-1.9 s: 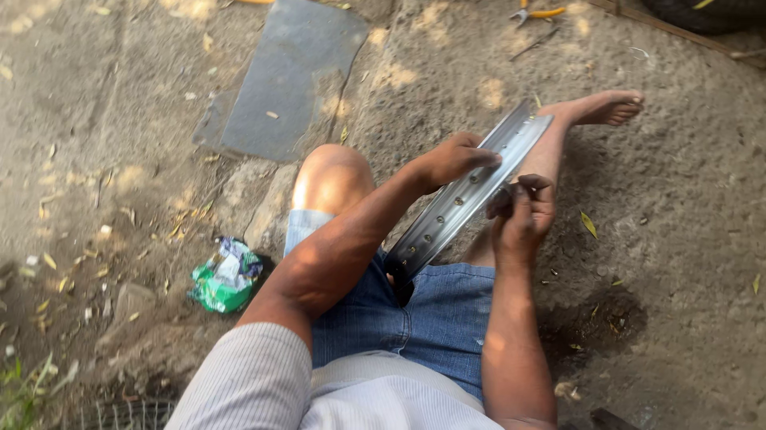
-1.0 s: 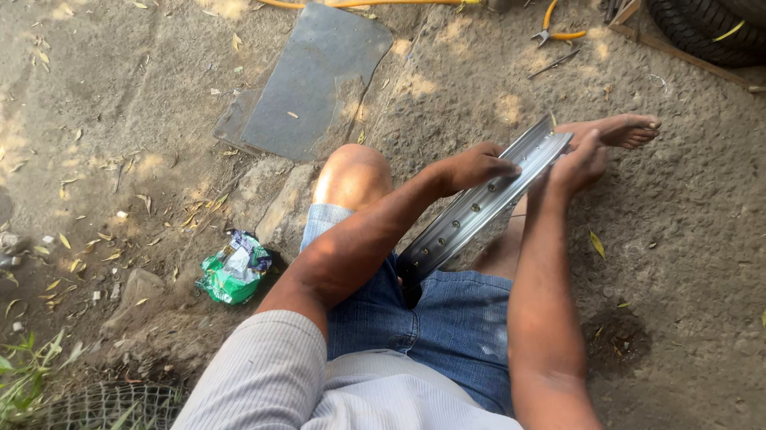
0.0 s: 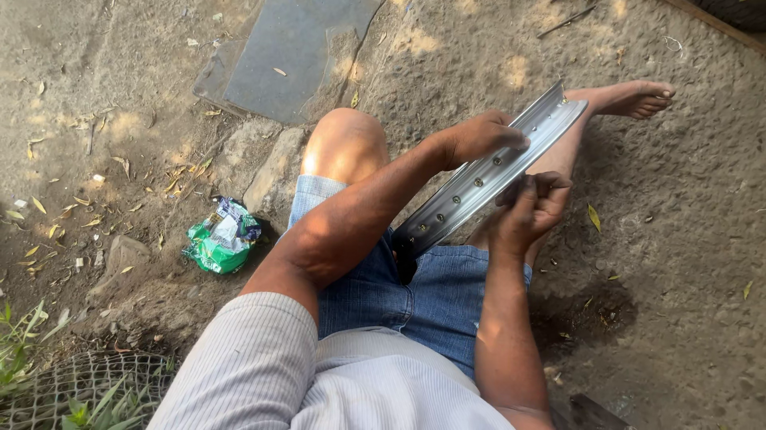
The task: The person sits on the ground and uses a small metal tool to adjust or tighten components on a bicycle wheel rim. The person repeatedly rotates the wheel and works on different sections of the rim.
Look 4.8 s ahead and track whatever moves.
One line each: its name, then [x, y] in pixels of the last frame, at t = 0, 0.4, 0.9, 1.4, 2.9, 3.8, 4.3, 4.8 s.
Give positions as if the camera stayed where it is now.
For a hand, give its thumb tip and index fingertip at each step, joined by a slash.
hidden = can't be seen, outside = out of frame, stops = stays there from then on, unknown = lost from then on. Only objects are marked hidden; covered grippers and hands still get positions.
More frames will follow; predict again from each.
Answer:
small metal spoke wrench: [525, 183] [562, 144] [570, 165] [531, 175] [527, 176] [556, 183] [524, 185] [570, 126]
right hand: [528, 177]/[532, 183] [629, 116]/[608, 127] [561, 145]/[553, 159] [543, 165]/[536, 168] [532, 184]/[532, 174] [551, 164]/[550, 167] [542, 182]/[519, 180] [613, 117]/[580, 113]

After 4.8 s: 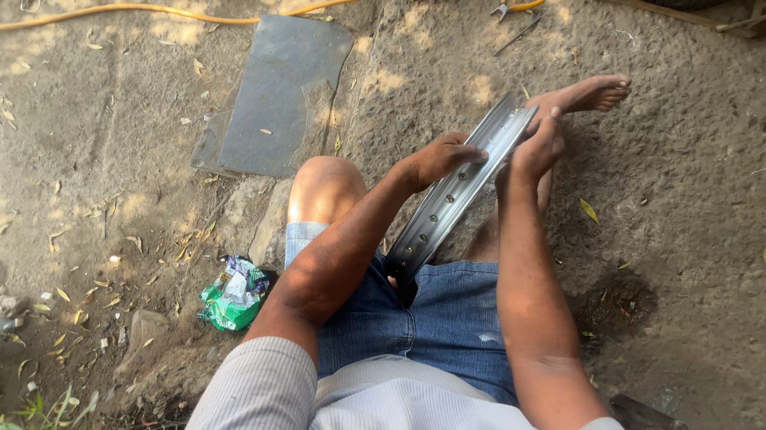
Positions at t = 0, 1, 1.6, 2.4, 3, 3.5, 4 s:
small metal spoke wrench: [527, 131] [493, 192] [486, 198] [501, 180] [495, 185] [496, 191] [488, 189]
right hand: [562, 118]/[534, 119] [498, 200]/[478, 224] [487, 200]/[469, 218] [514, 176]/[502, 202] [517, 182]/[502, 212] [510, 186]/[488, 210] [503, 191]/[478, 202]

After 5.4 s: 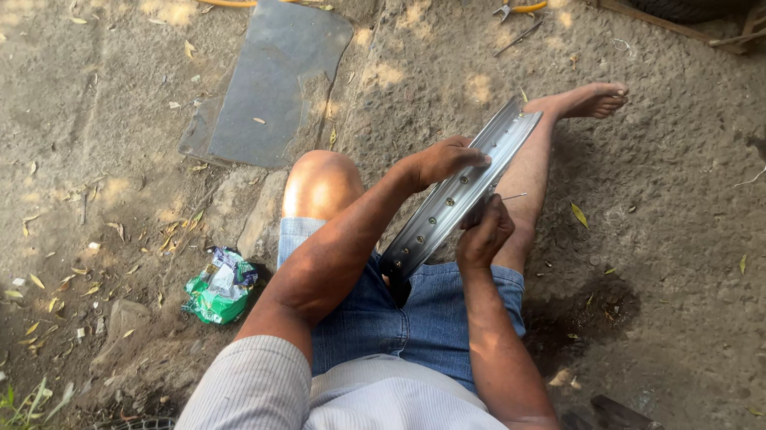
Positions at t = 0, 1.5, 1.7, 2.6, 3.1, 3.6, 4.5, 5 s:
small metal spoke wrench: [488, 197] [510, 188] [511, 186] [517, 177] [505, 192] [529, 161] [496, 199] [496, 196]
right hand: [507, 196]/[483, 219] [537, 180]/[510, 190] [498, 206]/[474, 223] [549, 165]/[525, 170] [524, 182]/[499, 207] [562, 137]/[532, 151] [502, 203]/[476, 220] [546, 143]/[521, 147]

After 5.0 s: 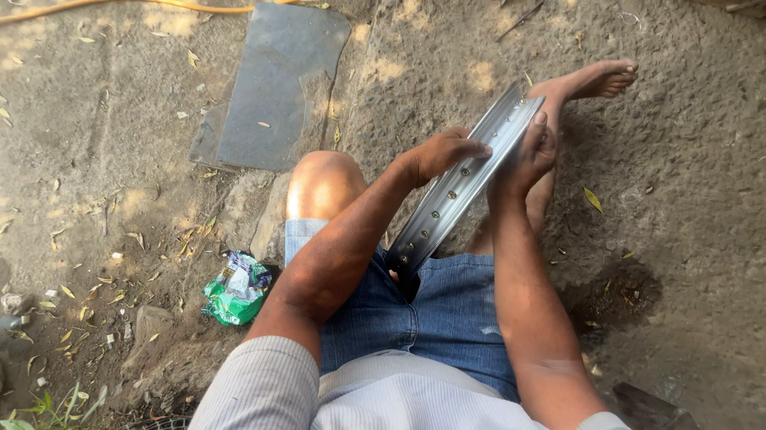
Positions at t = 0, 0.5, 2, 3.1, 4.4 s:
left hand: [489, 152]/[486, 167] [489, 156]/[481, 175] [491, 153]/[493, 140] [492, 152]/[493, 152] [474, 170]/[486, 155]
right hand: [546, 129]/[520, 134] [501, 193]/[476, 211] [511, 166]/[502, 175] [485, 171]/[473, 159] [482, 168]/[468, 163]

